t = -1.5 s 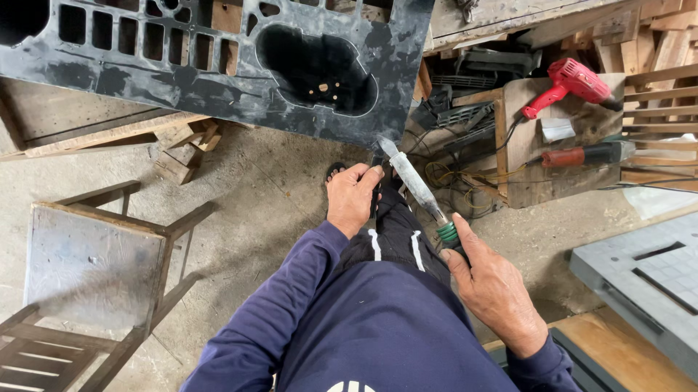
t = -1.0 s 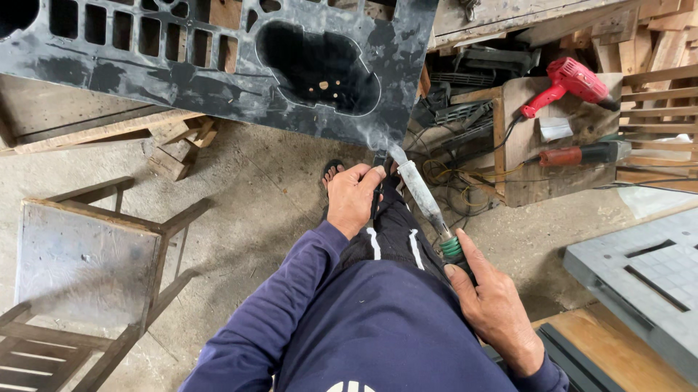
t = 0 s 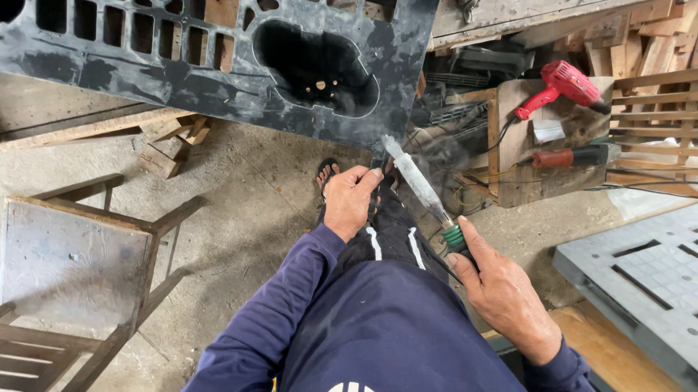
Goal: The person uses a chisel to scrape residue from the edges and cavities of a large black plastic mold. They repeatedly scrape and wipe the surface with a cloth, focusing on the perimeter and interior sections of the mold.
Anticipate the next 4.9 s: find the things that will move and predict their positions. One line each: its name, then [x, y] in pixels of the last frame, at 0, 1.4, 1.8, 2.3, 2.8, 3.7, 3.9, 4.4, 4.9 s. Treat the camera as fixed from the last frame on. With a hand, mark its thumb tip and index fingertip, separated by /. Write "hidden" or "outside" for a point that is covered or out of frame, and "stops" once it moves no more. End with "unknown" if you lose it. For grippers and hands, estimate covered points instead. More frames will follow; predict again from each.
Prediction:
soldering iron with green and black handle: [440, 211] [458, 178] [468, 175] [467, 175] [462, 189] [457, 192] [459, 196] [447, 198] [456, 195]
black plastic strip: [375, 182] [376, 164] stops
right hand: [455, 258]/[464, 217] [497, 210]/[483, 167] [502, 204]/[487, 161] [506, 204]/[487, 161] [500, 225]/[489, 181] [488, 229]/[482, 185] [486, 235]/[486, 190] [475, 236]/[470, 198] [484, 229]/[478, 187]

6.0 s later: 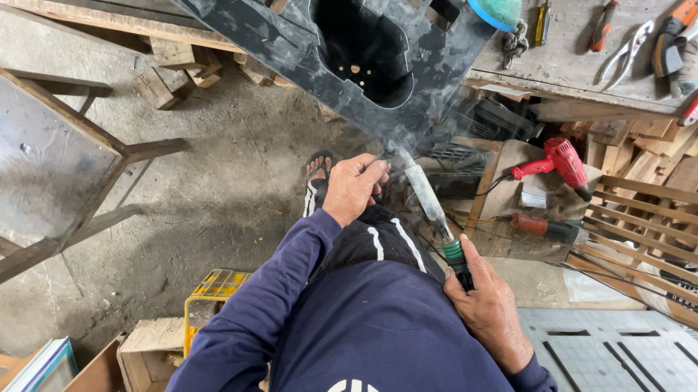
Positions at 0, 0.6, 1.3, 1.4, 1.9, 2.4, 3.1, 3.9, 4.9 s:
soldering iron with green and black handle: [441, 226] [432, 233] [415, 238] [414, 238] [416, 236] [419, 232] [435, 237] stops
black plastic strip: [381, 163] [380, 165] [374, 177] [374, 177] [372, 178] [375, 177] [375, 175] stops
right hand: [450, 273]/[465, 233] [436, 281]/[457, 238] [407, 297]/[439, 252] [406, 297]/[438, 252] [409, 296]/[438, 251] [416, 291]/[442, 245] [438, 294]/[460, 250] [434, 291]/[457, 247] [442, 284]/[461, 240]

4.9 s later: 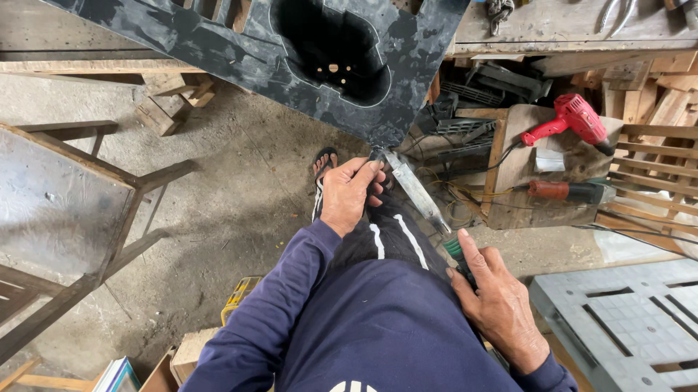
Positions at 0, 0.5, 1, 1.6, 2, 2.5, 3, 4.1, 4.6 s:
soldering iron with green and black handle: [440, 224] [444, 219] [449, 215] [453, 209] [453, 207] [480, 193] [547, 144] [499, 133] [549, 145]
black plastic strip: [373, 171] [373, 171] [375, 173] [377, 179] [378, 185] [396, 174] [531, 36] outside outside
small crumpled gray cloth: [498, 12] [498, 12] [498, 12] [498, 12] [498, 12] [498, 12] [498, 12] outside [535, 55]
left hand: [374, 164]/[383, 167] [375, 164]/[384, 167] [376, 164]/[385, 165] [378, 166]/[385, 166] [376, 168]/[384, 171] [395, 180]/[406, 176] [542, 46]/[535, 41] [503, 28]/outside [532, 62]/[538, 42]
right hand: [452, 276]/[465, 229] [461, 271]/[471, 222] [470, 265]/[476, 216] [476, 259]/[480, 210] [477, 255]/[478, 205] [498, 241]/[500, 202] [532, 183]/[544, 160] [476, 166]/[471, 155] [524, 173]/[522, 159]

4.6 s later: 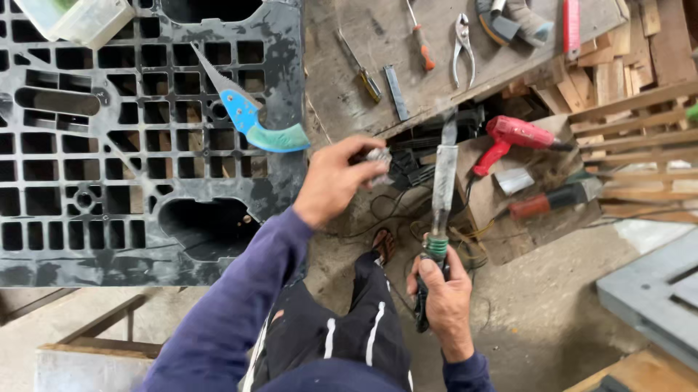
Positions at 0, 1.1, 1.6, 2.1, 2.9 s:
soldering iron with green and black handle: [440, 222] [297, 379] [281, 374] [276, 383] [248, 338]
small crumpled gray cloth: [377, 163] hidden [296, 278] [285, 275] [326, 217]
left hand: [377, 171]/[377, 151] [283, 285]/[293, 285] [281, 291]/[294, 288] [246, 290]/[250, 282] [328, 225]/[332, 218]
right hand: [425, 260]/[426, 241] outside/[273, 380] outside/[265, 372] outside/[263, 377] [217, 367]/[240, 344]

